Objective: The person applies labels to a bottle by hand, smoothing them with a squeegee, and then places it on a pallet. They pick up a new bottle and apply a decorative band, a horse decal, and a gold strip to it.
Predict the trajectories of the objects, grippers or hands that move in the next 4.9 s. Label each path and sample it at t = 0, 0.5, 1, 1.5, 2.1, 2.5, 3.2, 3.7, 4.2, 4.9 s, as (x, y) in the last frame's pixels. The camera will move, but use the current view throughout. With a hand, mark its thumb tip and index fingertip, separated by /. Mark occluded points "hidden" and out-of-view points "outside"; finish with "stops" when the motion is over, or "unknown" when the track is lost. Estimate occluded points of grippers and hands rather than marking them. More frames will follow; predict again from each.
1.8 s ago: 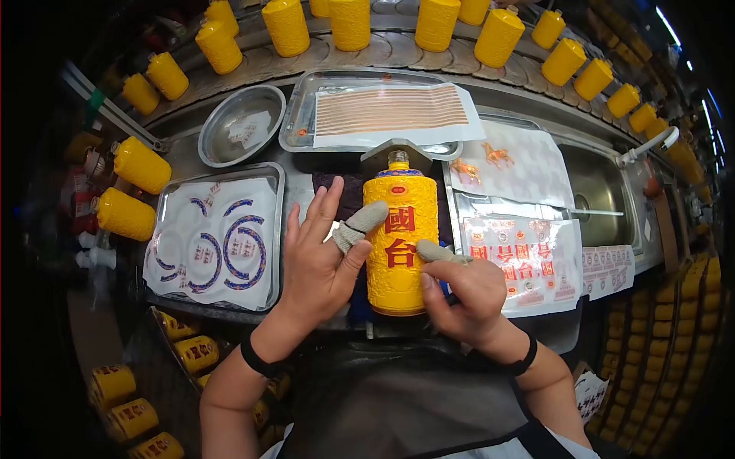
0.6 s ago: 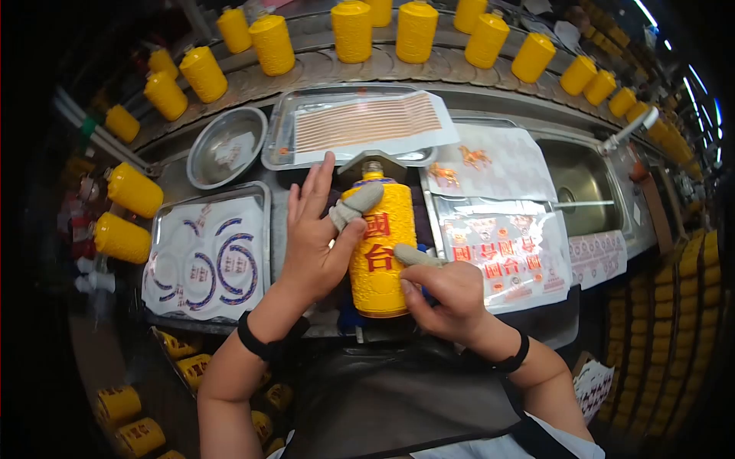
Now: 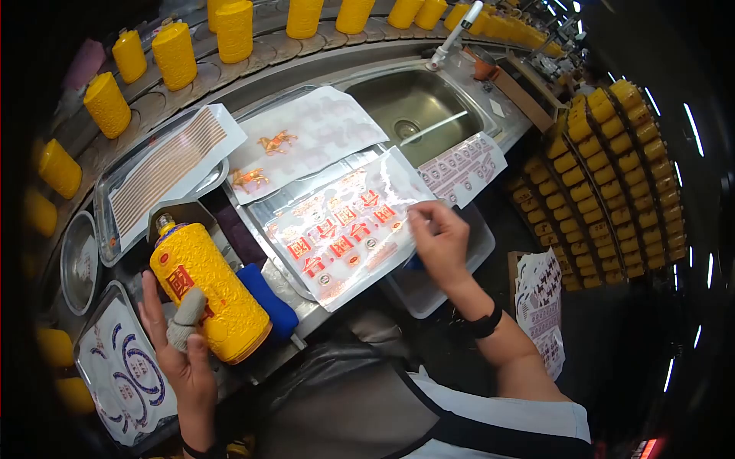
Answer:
small round-emblem decal: hidden hidden (500, 177) (236, 345) (237, 338) (353, 139) (266, 231) (193, 335) (215, 337) (221, 334)
blue squeegee: hidden (493, 195) (498, 204) (305, 382) (314, 342) (400, 163) (433, 142) (262, 375) (289, 373) (298, 371)
left hand: (189, 331)/(174, 287) (153, 341)/(145, 308) (155, 341)/(147, 310) (234, 376)/(179, 321) (231, 355)/(191, 305) (185, 351)/(153, 311) (154, 367)/(139, 341) (205, 368)/(174, 318) (217, 363)/(182, 322) (207, 332)/(171, 301)
right hand: (412, 215)/(413, 210) (489, 169)/(489, 176) (495, 179)/(495, 180) (255, 352)/(254, 342) (258, 326)/(262, 315) (365, 130)/(367, 130) (411, 116)/(417, 118) (208, 341)/(213, 333) (239, 341)/(244, 339) (247, 340)/(256, 339)

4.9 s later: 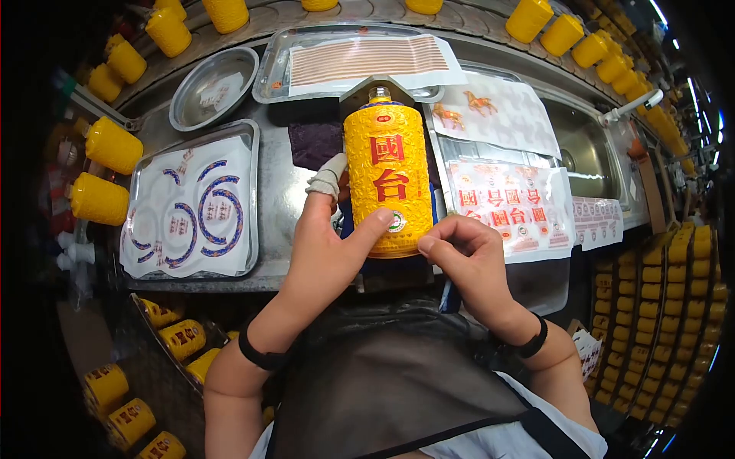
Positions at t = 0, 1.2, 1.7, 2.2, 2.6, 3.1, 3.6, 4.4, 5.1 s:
left hand: (384, 211)/(352, 162) (382, 242)/(348, 181) (385, 240)/(352, 178) unknown
right hand: (419, 243)/(423, 247) (414, 235)/(438, 227) stops

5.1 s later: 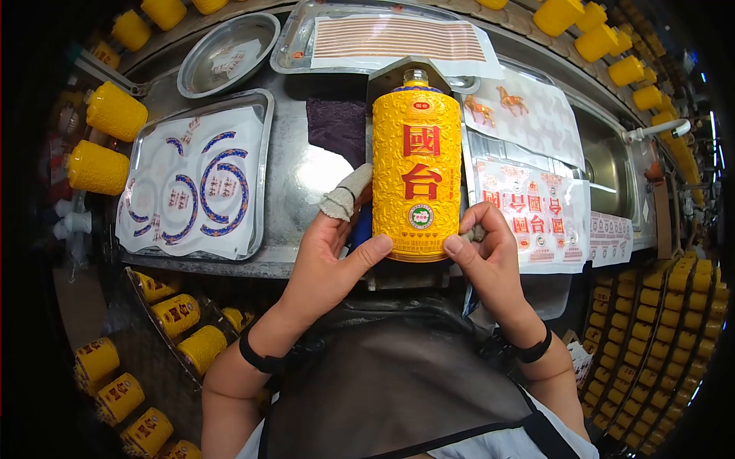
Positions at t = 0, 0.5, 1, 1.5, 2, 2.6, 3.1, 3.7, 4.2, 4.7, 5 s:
blue squeegee: (470, 299) (475, 294) (473, 301) (471, 300) (466, 298) (498, 262) (452, 234) (423, 275) (480, 262) (488, 322) hidden
left hand: (391, 242)/(368, 174) (390, 241)/(367, 174) (393, 241)/(371, 174) (385, 233)/(370, 174) (389, 239)/(368, 176) (406, 248)/(369, 171) (414, 250)/(369, 170) (400, 258)/(364, 173) (412, 246)/(377, 170) (407, 267)/(372, 181) (401, 256)/(375, 178)
right hand: (444, 239)/(464, 229) (457, 232)/(464, 229) (450, 240)/(464, 233) (447, 239)/(463, 229) (446, 243)/(463, 229) (508, 199)/(496, 209) (442, 236)/(448, 210) (450, 289)/(434, 283) (476, 252)/(502, 238) (488, 265)/(487, 255) (428, 300)/(422, 271)

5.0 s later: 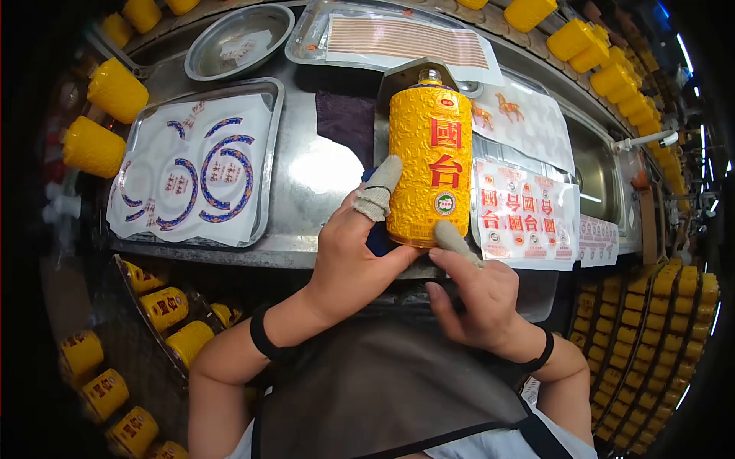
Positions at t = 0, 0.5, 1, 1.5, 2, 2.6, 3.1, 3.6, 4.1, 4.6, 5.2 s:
yellow bottle with red characters: (430, 164) (429, 163) (429, 163) (429, 163) (429, 163) (429, 154) (426, 208) outside outside outside hidden
small round-emblem decal: (444, 204) (443, 205) (443, 205) (443, 205) (438, 205) (433, 205) (434, 278) hidden hidden hidden hidden
blue squeegee: hidden hidden hidden (466, 249) (494, 243) (509, 268) hidden hidden hidden hidden (555, 292)
left hand: (412, 242)/(394, 165) (410, 272)/(418, 215) (415, 273)/(428, 220) (403, 282)/(410, 229) (432, 254)/(437, 192) (424, 62)/(418, 92) (431, 115)/(430, 125) unknown
right hand: (437, 286)/(436, 255) (441, 274)/(445, 244) (490, 243)/(495, 226) (466, 235)/(482, 216) (491, 228)/(503, 215) (498, 233)/(503, 217) (436, 277)/(463, 237) (462, 226)/(445, 172) (367, 239)/(335, 198) (426, 282)/(407, 236) (551, 247)/(558, 218)

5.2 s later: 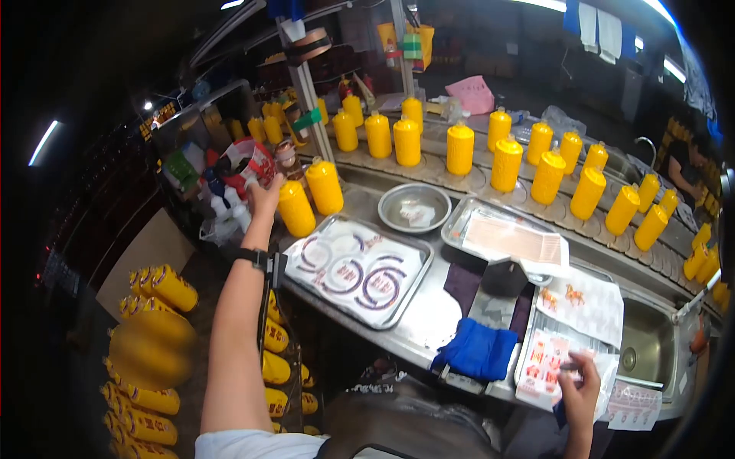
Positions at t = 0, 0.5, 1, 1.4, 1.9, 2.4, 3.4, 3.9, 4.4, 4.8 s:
plain yellow bottle: (295, 208) (293, 204) (435, 285) (439, 282) (450, 283) stops
blue squeegee: (560, 413) (548, 380) hidden hidden hidden hidden hidden hidden (438, 365) hidden
blue patterned curved band decal: (370, 275) (370, 275) (370, 275) (370, 275) (370, 275) (370, 275) (362, 281) (375, 257) (399, 292) (431, 309)
left hand: (279, 177)/(259, 180) (277, 181)/(274, 180) (430, 250)/(434, 242) (441, 265)/(437, 249) (390, 275)/(392, 254) (385, 262)/(389, 253) (366, 260)/(371, 253) (365, 240)/(367, 221) (399, 278)/(395, 254) (420, 295)/(414, 263)
right hand: (562, 376)/(572, 356) (546, 347)/(551, 330) (452, 333)/(463, 296) (436, 330)/(458, 284) (445, 302)/(456, 258) (468, 316)/(482, 267) (477, 326)/(488, 288) (450, 312)/(451, 293) (413, 336)/(415, 303) (459, 303)/(458, 296)

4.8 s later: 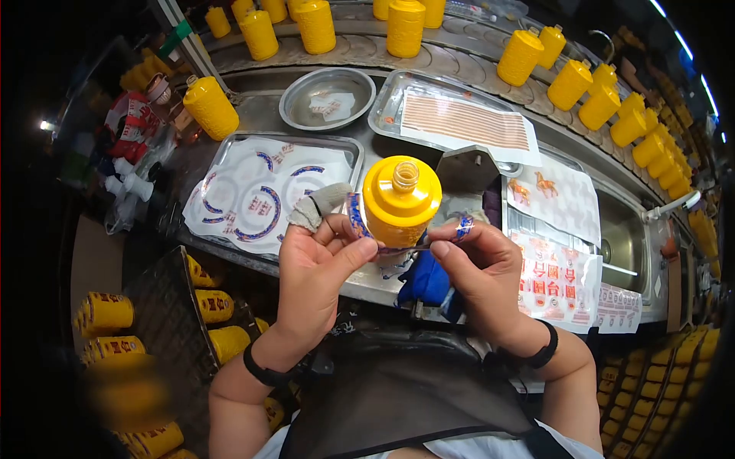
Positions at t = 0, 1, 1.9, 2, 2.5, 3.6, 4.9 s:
blue patterned curved band decal: (388, 249) (367, 184) stops
left hand: (372, 246)/(347, 190) (385, 206)/(369, 152) (366, 175)/(366, 149) (363, 173)/(366, 150) (370, 168)/(369, 148) (371, 178)/(366, 146) (366, 234)/(362, 208)
right hand: (436, 248)/(431, 234) (413, 223)/(428, 169) (412, 219)/(429, 170) (413, 219)/(429, 171) (416, 219)/(431, 173) (405, 220)/(428, 168) (405, 218)/(427, 171)

